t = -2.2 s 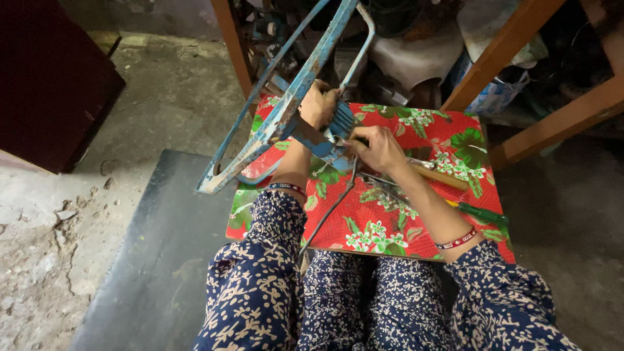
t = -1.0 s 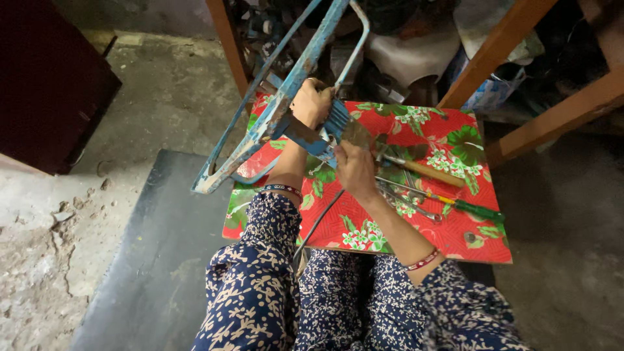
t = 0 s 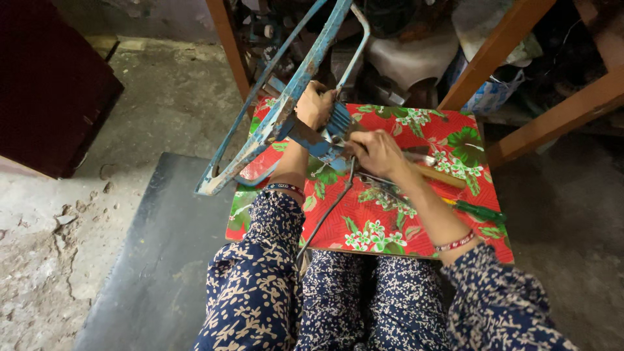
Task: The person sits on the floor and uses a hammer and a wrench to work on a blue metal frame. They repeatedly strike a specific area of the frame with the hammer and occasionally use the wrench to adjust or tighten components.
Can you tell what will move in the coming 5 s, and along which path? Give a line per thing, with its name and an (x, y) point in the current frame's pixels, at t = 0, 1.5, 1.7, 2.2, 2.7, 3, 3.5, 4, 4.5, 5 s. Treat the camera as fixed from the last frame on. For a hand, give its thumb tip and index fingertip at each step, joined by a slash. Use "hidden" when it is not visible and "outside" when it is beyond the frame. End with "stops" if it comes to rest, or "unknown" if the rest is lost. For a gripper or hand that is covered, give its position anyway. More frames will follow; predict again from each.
long silver ring wrench: (385, 153) (369, 177) (362, 180) (349, 185) (387, 136) (389, 121) (390, 126) (386, 137) (384, 137) (384, 142)
right hand: (349, 142)/(353, 146) (338, 146)/(345, 157) (337, 145)/(343, 157) (336, 154)/(336, 170) (347, 143)/(349, 142) (346, 137)/(346, 135) (344, 140)/(340, 136) (334, 146)/(349, 143) (336, 142)/(348, 141) (330, 140)/(348, 141)

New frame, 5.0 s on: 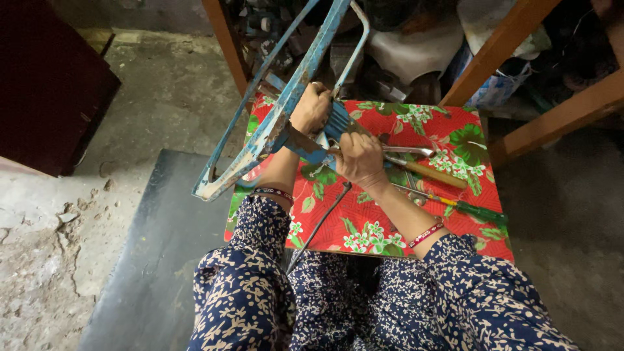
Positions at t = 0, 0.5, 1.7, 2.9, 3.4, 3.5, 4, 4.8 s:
blue metal frame with motor: (281, 111) (280, 110) (279, 112) (278, 107) (273, 107) (272, 106) (272, 109) (267, 110)
long silver ring wrench: (383, 148) (384, 151) (381, 155) (384, 162) (383, 164) (385, 168) (372, 178) (395, 206)
left hand: (327, 90)/(328, 90) (335, 84)/(326, 86) (321, 124)/(332, 107) (327, 106)/(309, 97) (325, 105)/(307, 103) (328, 106)/(309, 103) (325, 110)/(318, 100) (323, 105)/(307, 105)
right hand: (328, 146)/(346, 147) (329, 146)/(348, 149) (329, 145)/(346, 149) (330, 151)/(346, 153) (365, 159)/(373, 158) (366, 164)/(375, 163) (369, 173)/(373, 174) (397, 194)/(402, 188)

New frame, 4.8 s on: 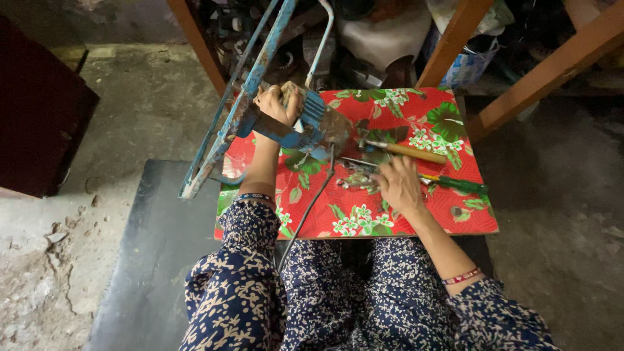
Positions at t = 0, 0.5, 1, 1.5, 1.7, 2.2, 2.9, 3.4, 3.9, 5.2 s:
long silver ring wrench: (375, 182) (341, 191) stops
wooden-handled hammer: (402, 150) (395, 146) (341, 152) (339, 149) (338, 152) (340, 147) (352, 155) (353, 157) (354, 152) (342, 119)
left hand: (297, 92)/(282, 94) (293, 91)/(278, 88) (293, 91)/(279, 88) (290, 92)/(277, 90) (293, 98)/(290, 84) (287, 102)/(289, 83) (291, 91)/(279, 87) (288, 98)/(290, 85) (290, 108)/(290, 86) (280, 92)/(274, 84)
right hand: (378, 172)/(383, 166) (398, 149)/(406, 143) (344, 154)/(352, 158) (345, 157)/(350, 155) (344, 155)/(351, 157) (343, 155)/(351, 155) (353, 162)/(356, 168) (355, 162)/(356, 163) (356, 157)/(359, 165) (337, 129)/(347, 117)

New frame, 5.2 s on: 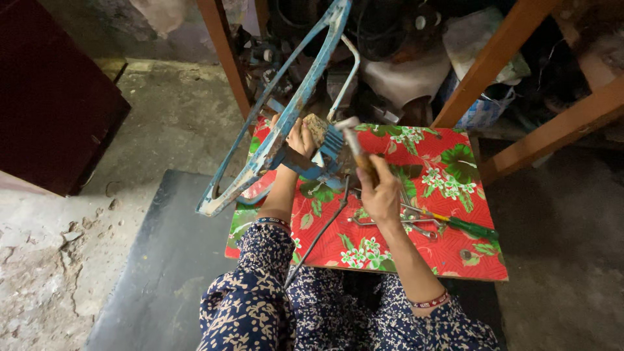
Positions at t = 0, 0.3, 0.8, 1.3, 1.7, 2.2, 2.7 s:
wooden-handled hammer: (362, 159) (350, 158) (348, 157) (351, 154) (352, 142) (348, 150) (350, 149)
right hand: (356, 168)/(366, 156) (350, 167)/(357, 154) (347, 165)/(352, 153) (350, 158)/(358, 147) (348, 147)/(353, 136) (348, 155)/(355, 143) (350, 154)/(356, 144)

